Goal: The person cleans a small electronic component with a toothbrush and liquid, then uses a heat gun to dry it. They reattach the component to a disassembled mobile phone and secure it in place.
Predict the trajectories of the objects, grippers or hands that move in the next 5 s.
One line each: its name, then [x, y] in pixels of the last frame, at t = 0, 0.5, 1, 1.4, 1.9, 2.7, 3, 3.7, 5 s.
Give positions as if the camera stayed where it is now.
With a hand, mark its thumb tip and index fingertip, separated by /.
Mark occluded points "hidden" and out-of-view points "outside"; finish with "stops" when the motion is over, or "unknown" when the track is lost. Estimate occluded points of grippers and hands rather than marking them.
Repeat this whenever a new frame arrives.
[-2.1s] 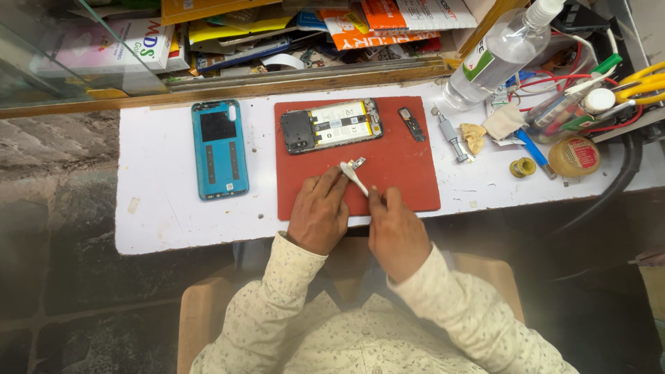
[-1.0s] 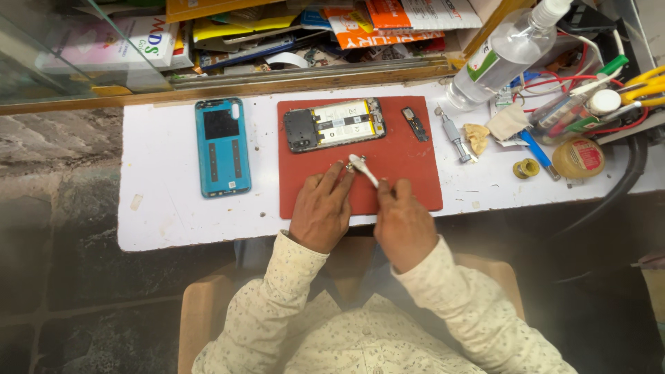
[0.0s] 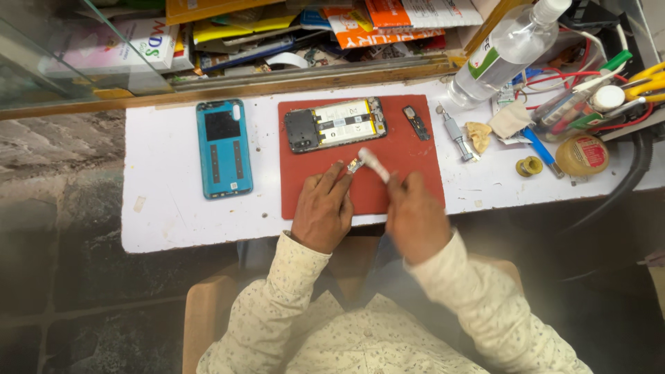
white and purple toothbrush: [389, 181] [410, 192] [402, 195] [391, 192] [393, 191] [450, 136] [438, 116] [436, 153] [425, 134]
left hand: [344, 196]/[349, 172] [356, 167]/[350, 163] [357, 170]/[352, 169] [358, 171]/[353, 169] [359, 173]/[356, 170] [356, 171]/[353, 168] [357, 172]/[354, 168] [390, 133]/[406, 111] [390, 136]/[404, 120]
right hand: [392, 201]/[390, 176] [413, 209]/[409, 188] [403, 209]/[405, 189] [398, 204]/[396, 184] [397, 205]/[394, 185] [447, 150]/[448, 136] [437, 123]/[437, 114] [452, 177]/[441, 151] [441, 157]/[423, 128]

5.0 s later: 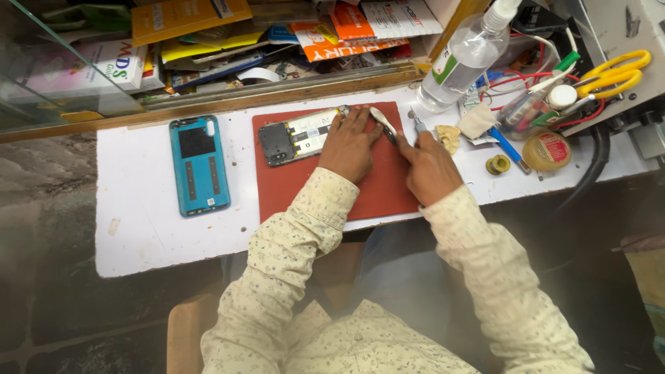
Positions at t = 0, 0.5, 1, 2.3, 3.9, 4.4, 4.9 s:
white and purple toothbrush: [400, 139] [433, 158] [438, 161] [451, 161] [419, 146] stops
left hand: [367, 143]/[379, 126] [369, 127]/[389, 110] [380, 135]/[377, 127] [364, 152]/[363, 143] [239, 218]/[229, 203] [228, 215]/[216, 202] [227, 212]/[221, 202]
right hand: [417, 161]/[397, 134] [437, 183]/[430, 154] [437, 185]/[439, 156] [448, 180]/[446, 161] unknown

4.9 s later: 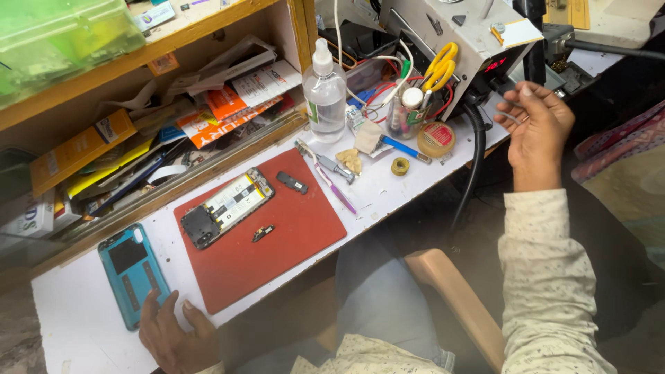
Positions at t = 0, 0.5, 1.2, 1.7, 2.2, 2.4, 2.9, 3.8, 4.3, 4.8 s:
black heat gun: [533, 36] [533, 36] [533, 36] [538, 33] [453, 156] [397, 235] [322, 273] stops
left hand: [185, 305]/[177, 298] [188, 306]/[177, 297] [189, 306]/[177, 296] [190, 306]/[178, 295] [220, 284]/[211, 280] [259, 253]/[246, 244] [271, 242]/[263, 241] [266, 242]/[262, 240] [258, 248]/[256, 234] [269, 240]/[261, 226]
right hand: [528, 90]/[524, 89] [504, 77]/[506, 82] [525, 84]/[511, 91] [577, 59]/[544, 49] [514, 192]/[499, 162] [455, 245]/[445, 215] [359, 282]/[353, 251] [351, 273]/[349, 247] stops

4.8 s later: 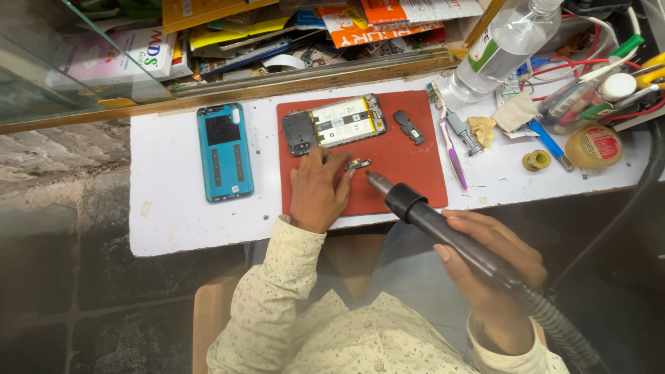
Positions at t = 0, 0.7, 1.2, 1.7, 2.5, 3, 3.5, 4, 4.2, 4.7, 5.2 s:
black heat gun: [450, 236] [450, 237] [466, 237] [446, 239] [442, 242] [453, 237] [447, 236] [439, 239] [445, 242] [459, 239] [443, 228]
left hand: [352, 175]/[349, 157] [351, 175]/[347, 166] [352, 184]/[348, 170] [330, 186]/[338, 164] [350, 183]/[346, 166] [351, 182]/[348, 172] [340, 177]/[344, 165] [327, 177]/[337, 161] [341, 179]/[343, 166] [351, 170]/[349, 165] [328, 166]/[334, 148]
right hand: [440, 247]/[452, 221] [443, 243]/[454, 218] [457, 249]/[470, 220] [438, 248]/[448, 221] [437, 247]/[450, 221] [441, 245]/[454, 219] [434, 246]/[447, 221] [433, 246]/[446, 222] [440, 246]/[453, 221] [452, 248]/[466, 221] [434, 237]/[447, 212]

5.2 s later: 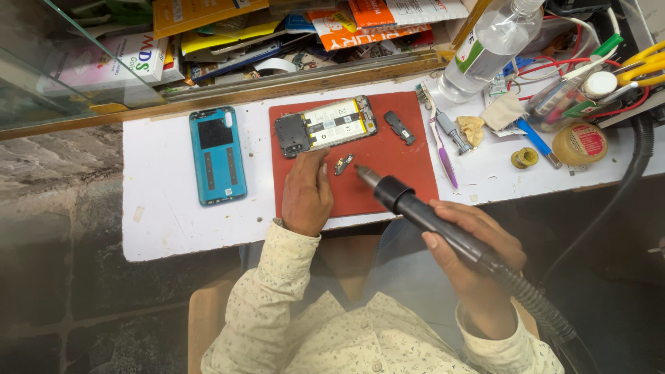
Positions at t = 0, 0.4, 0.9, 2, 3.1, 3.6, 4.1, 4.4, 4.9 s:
black heat gun: [434, 225] [424, 219] [425, 222] [437, 223] [433, 226] [421, 230] [432, 221] [420, 228] [422, 222]
left hand: [321, 168]/[327, 149] [319, 167]/[325, 150] [318, 167]/[324, 150] [339, 175]/[335, 162] [336, 175]/[334, 164] [312, 175]/[322, 155] stops
right hand: [426, 235]/[438, 210] [417, 229]/[429, 203] [415, 232]/[425, 205] [431, 231]/[443, 207] [426, 233]/[439, 209] [413, 237]/[424, 211] [420, 232]/[433, 207] [412, 237]/[423, 212] [410, 234]/[422, 209]

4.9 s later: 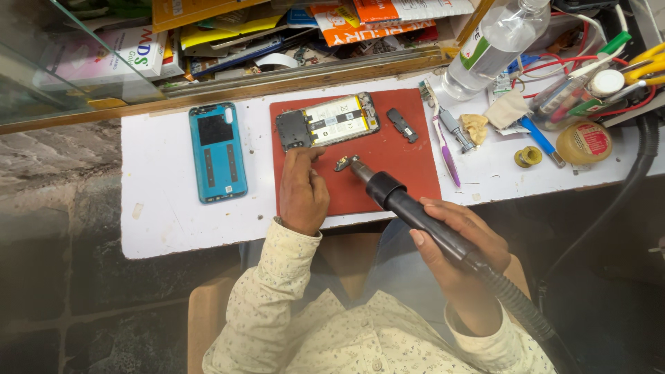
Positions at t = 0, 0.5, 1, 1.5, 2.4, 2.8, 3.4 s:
black heat gun: [424, 221] [425, 222] [459, 228] [418, 236] [416, 236] [419, 233] [430, 231]
left hand: [309, 175]/[321, 152] [319, 174]/[324, 155] [338, 168]/[336, 167] [323, 163]/[328, 154] stops
right hand: [412, 233]/[424, 208] [417, 233]/[430, 208] [449, 234]/[466, 210] [410, 245]/[421, 220] [409, 244]/[420, 219] [412, 242]/[424, 217] [417, 238]/[431, 215]

